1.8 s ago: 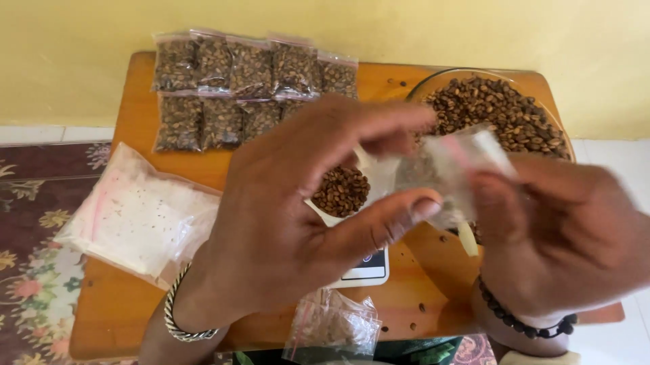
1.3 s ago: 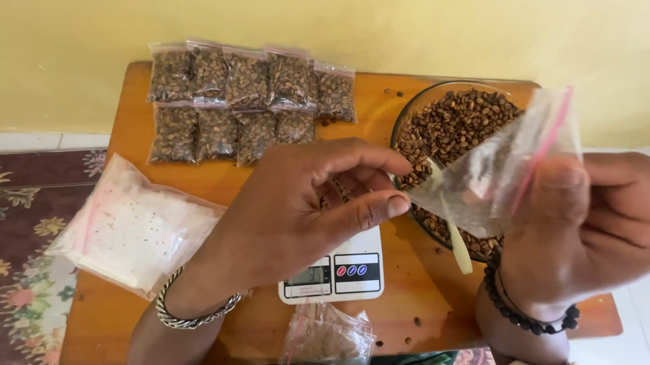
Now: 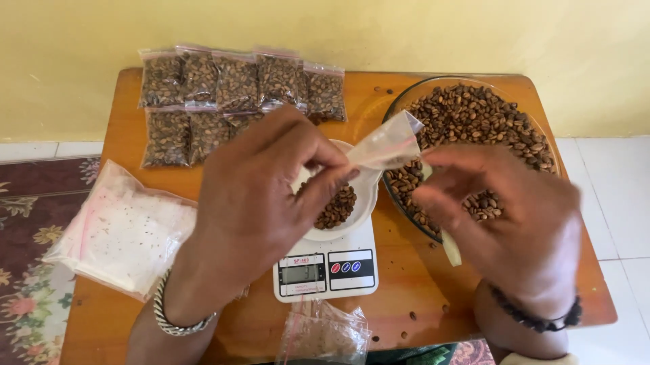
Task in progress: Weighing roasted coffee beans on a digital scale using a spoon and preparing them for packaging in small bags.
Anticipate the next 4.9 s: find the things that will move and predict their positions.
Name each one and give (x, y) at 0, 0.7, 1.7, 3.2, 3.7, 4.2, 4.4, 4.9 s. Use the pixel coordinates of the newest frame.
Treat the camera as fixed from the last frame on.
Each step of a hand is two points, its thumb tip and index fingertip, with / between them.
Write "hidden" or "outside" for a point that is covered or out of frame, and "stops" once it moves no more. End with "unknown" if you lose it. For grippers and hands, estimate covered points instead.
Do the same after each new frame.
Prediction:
small clear zip bag with pink seal: (386, 145) (392, 169) (408, 176) (341, 198) (316, 206) (259, 219) (263, 225) (318, 214)
translucent plastic measuring cup: (335, 198) (335, 198) (335, 198) (335, 198) (335, 198) (322, 202) (317, 203) (418, 123)
left hand: (348, 167)/(331, 165) (366, 182)/(346, 198) (388, 220)/(396, 202) (312, 206)/(307, 211) (296, 213)/(282, 218) (237, 237)/(224, 243) (241, 250)/(236, 241) (287, 229)/(292, 233)
right hand: (422, 195)/(432, 157) (393, 207)/(385, 206) (419, 203)/(407, 207) (352, 221)/(350, 207) (363, 197)/(363, 164) (328, 169)/(330, 150) (334, 164)/(343, 168) (474, 132)/(505, 126)

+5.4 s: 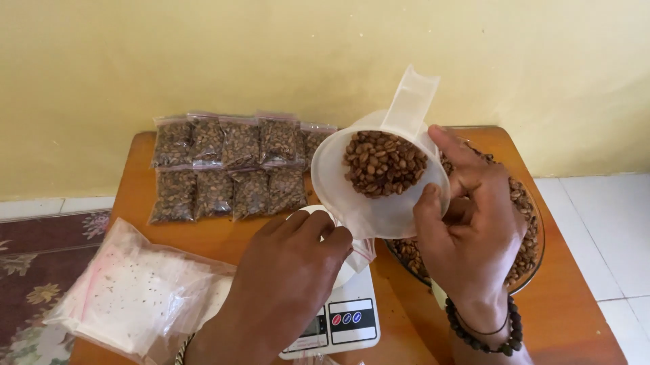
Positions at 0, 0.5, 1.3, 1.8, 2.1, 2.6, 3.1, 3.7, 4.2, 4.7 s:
small clear zip bag with pink seal: (355, 248) (357, 246) (366, 248) (367, 250) (366, 251) (368, 255) stops
translucent plastic measuring cup: (379, 177) (384, 174) (380, 177) (378, 179) (375, 181) (379, 183) (385, 182) (385, 184) (387, 185) (387, 189)
left hand: (332, 255)/(333, 251) (335, 249)/(331, 256) (346, 248)/(339, 252) (339, 243)/(341, 249) (333, 240)/(336, 253) (332, 249)/(337, 258) (331, 246)/(338, 258) (328, 243)/(334, 256) (338, 241)/(337, 255) (339, 246)/(340, 252)
right hand: (438, 184)/(452, 204) (445, 186)/(452, 209) (447, 190)/(455, 218) (444, 190)/(458, 217) (449, 200)/(463, 219) (451, 196)/(469, 217) (456, 197)/(479, 221) (455, 199)/(478, 223) (460, 205)/(479, 226) (460, 217)/(484, 236)

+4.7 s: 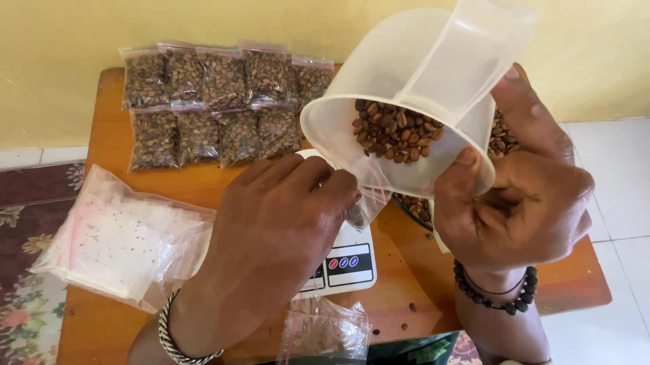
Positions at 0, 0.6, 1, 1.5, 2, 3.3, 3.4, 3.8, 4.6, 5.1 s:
small clear zip bag with pink seal: (367, 205) (365, 206) (365, 208) (365, 207) (367, 206) (368, 207) (370, 207) (370, 209) (365, 207) (269, 157)
translucent plastic measuring cup: (400, 106) (402, 110) (401, 111) (406, 113) (412, 112) (411, 112) (410, 111) (411, 116) (463, 110) (404, 120)
left hand: (335, 190)/(336, 197) (329, 195)/(335, 202) (329, 195)/(335, 202) (341, 193)/(342, 193) (350, 191)/(344, 194) (347, 191)/(339, 202) (352, 191)/(342, 203) (350, 192)/(344, 199) (348, 195)/(349, 187) (242, 145)/(231, 132)
right hand: (482, 152)/(505, 175) (486, 140)/(504, 166) (482, 150)/(507, 176) (486, 153)/(510, 178) (479, 160)/(505, 182) (466, 183)/(499, 205) (459, 184)/(487, 223) (454, 191)/(506, 235) (535, 154)/(553, 183) (459, 107)/(474, 110)

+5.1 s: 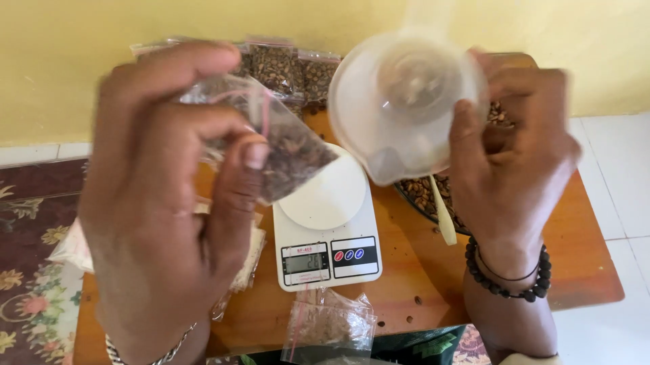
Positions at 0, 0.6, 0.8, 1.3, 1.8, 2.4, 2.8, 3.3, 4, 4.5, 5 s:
small clear zip bag with pink seal: (274, 142) (274, 162) (258, 155) (271, 177) (380, 212) (407, 222) (398, 245) (385, 248) (439, 299) (502, 248) (194, 117)
translucent plastic measuring cup: (406, 104) (334, 187) (336, 186) (322, 186) stops
left hand: (248, 129)/(239, 119) (244, 117)/(239, 94) (241, 140)/(243, 109) (267, 163)/(269, 128) (362, 219)/(369, 203) (388, 248)/(384, 178) (415, 242)/(413, 219) (406, 235)/(403, 228) (380, 266)/(383, 266) (427, 319)/(425, 193) (272, 227)/(236, 178)
right hand: (464, 95)/(479, 98) (361, 158)/(362, 145) (364, 162)/(362, 153) (367, 163)/(368, 145) (407, 210)/(397, 188) (480, 205)/(467, 201) (434, 238)/(432, 218) (429, 232)/(421, 220) (542, 276)/(515, 267) (526, 203)/(518, 169) (636, 299)/(574, 260)

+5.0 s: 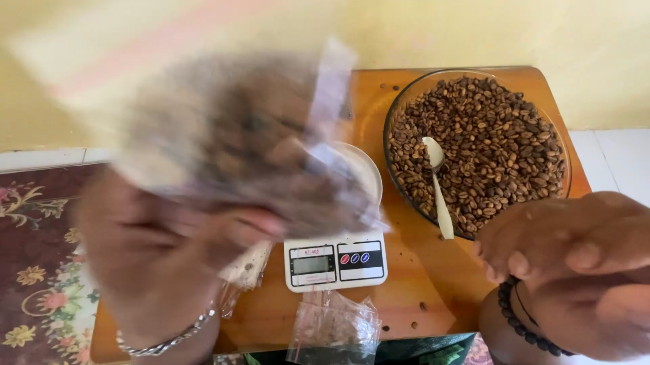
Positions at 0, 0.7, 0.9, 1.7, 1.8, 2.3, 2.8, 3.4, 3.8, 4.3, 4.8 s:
small clear zip bag with pink seal: (223, 122) (184, 89) (193, 88) (190, 124) (194, 126) (194, 120) (183, 120) (179, 127) stops
translucent plastic measuring cup: (340, 182) (340, 182) (340, 182) (340, 182) (340, 182) (340, 182) (340, 182) (340, 182) (343, 191) (343, 207) (362, 300)
left hand: (286, 218)/(257, 174) (198, 126)/(165, 72) (184, 119)/(184, 71) (192, 120)/(160, 86) (198, 118)/(147, 77) (200, 126)/(189, 104) (201, 121)/(163, 100) (240, 141)/(262, 120) (286, 178)/(311, 171) (282, 175)/(316, 158) (348, 253)/(353, 192)
right hand: (622, 293)/(565, 258) (621, 282)/(565, 257) (617, 278)/(568, 260) (580, 264)/(549, 250) (581, 259)/(551, 250) (590, 259)/(547, 252) (542, 269)/(511, 245) (629, 247)/(587, 235) (632, 259)/(578, 233) (588, 247)/(551, 232) (610, 239)/(562, 227)

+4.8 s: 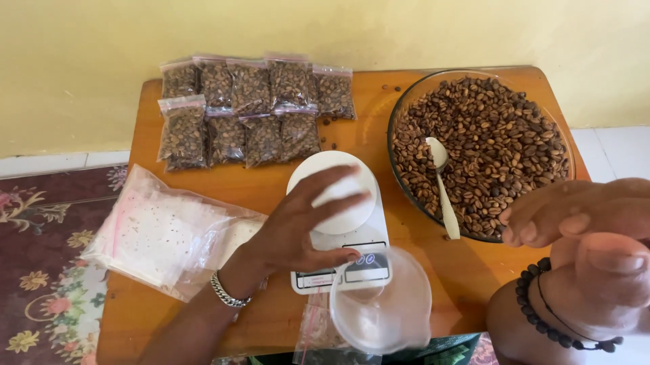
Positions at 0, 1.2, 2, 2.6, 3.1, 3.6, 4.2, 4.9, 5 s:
translucent plastic measuring cup: (380, 301) (353, 265) (366, 216) (347, 194) (353, 200) (354, 199) (350, 189) stops
metal spoon: (442, 188) (442, 188) (442, 188) (448, 197) (469, 170) (477, 176) (477, 174) (494, 162) (478, 165)
left hand: (356, 255)/(361, 193) (312, 209)/(358, 190) (288, 218)/(302, 136) (283, 179)/(284, 203) (288, 183)/(292, 205) (290, 183)/(297, 203) (289, 179)/(286, 199) stops
right hand: (622, 238)/(572, 227) (383, 291)/(388, 295) (399, 193)/(394, 190) (434, 190)/(443, 163) (481, 186)/(477, 161) (488, 181)/(484, 179) (515, 175)/(499, 179) (579, 180)/(547, 179) (567, 184)/(534, 182)

